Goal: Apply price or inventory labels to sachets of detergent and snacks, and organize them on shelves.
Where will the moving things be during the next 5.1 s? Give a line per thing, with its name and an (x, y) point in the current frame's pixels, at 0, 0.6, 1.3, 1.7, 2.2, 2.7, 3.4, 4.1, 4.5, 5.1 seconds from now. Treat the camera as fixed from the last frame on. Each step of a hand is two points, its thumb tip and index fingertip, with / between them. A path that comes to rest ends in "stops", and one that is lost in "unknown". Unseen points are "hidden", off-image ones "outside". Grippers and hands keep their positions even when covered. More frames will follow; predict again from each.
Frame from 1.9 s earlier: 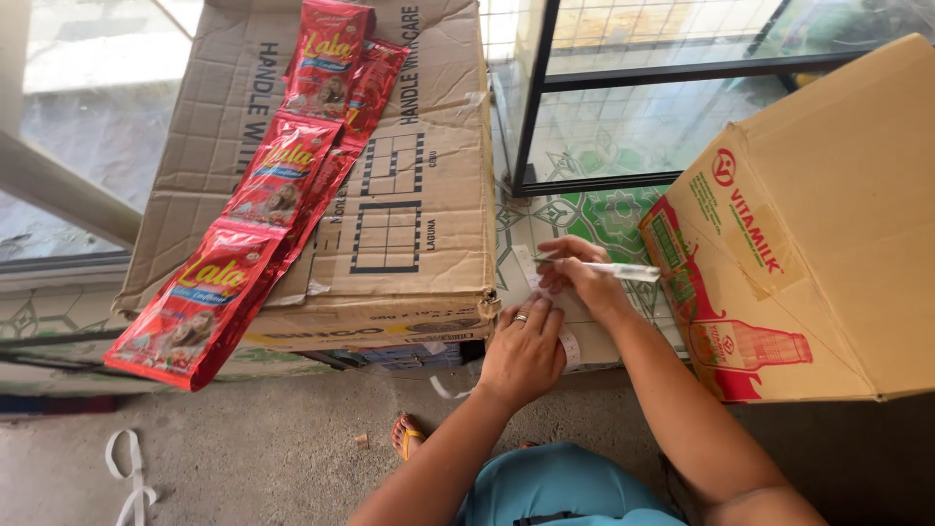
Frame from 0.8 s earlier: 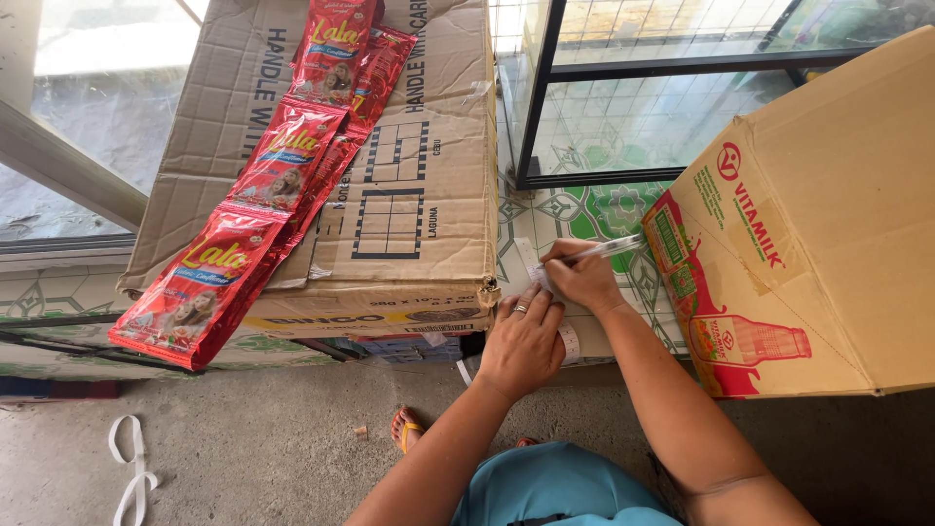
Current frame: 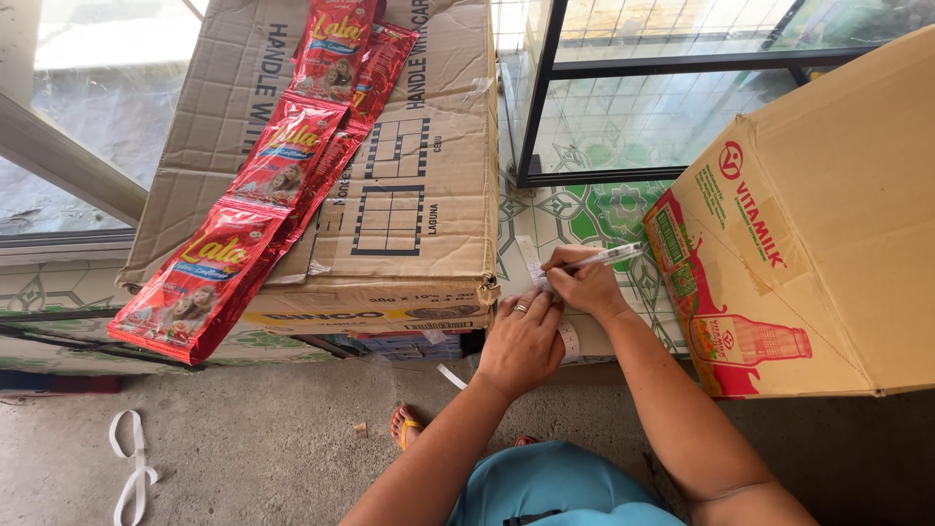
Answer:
clear ballpoint pen: (595, 260) (600, 263) (616, 248) (604, 267) (610, 264) (600, 270) (608, 273) (612, 272) (618, 276) (611, 280)
right hand: (553, 268)/(546, 270) (557, 274)/(549, 277) (569, 265)/(561, 269) (560, 279)/(553, 280) (562, 274)/(555, 273) (558, 279)/(552, 281) (567, 285)/(560, 289) (569, 282)/(563, 285) (569, 287)/(563, 288) (564, 289)/(559, 289)

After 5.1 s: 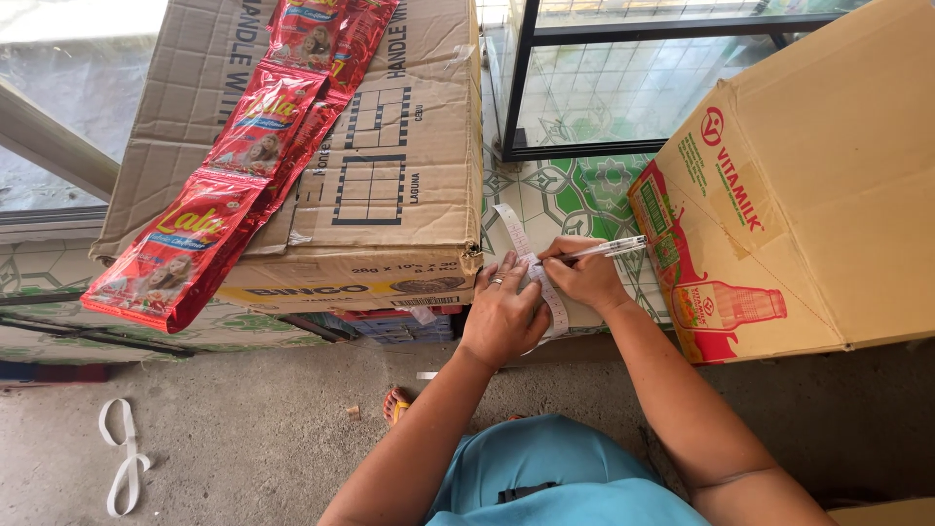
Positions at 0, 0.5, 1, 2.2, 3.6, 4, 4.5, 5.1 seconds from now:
clear ballpoint pen: (592, 251) (601, 248) (591, 255) (601, 256) (611, 264) (607, 271) (624, 258) (609, 273)
left hand: (544, 307)/(533, 288) (549, 295)/(536, 282) (545, 294)/(529, 267) (548, 300)/(530, 265) (557, 311)/(531, 261) (556, 310)/(532, 260) (557, 311)/(544, 271) (557, 315)/(538, 270)
right hand: (546, 261)/(541, 262) (553, 260)/(547, 262) (548, 266)/(544, 265) (557, 271)/(551, 273) (566, 276)/(560, 281) (563, 282)/(558, 283) (574, 272)/(566, 278) (568, 283)/(563, 286)

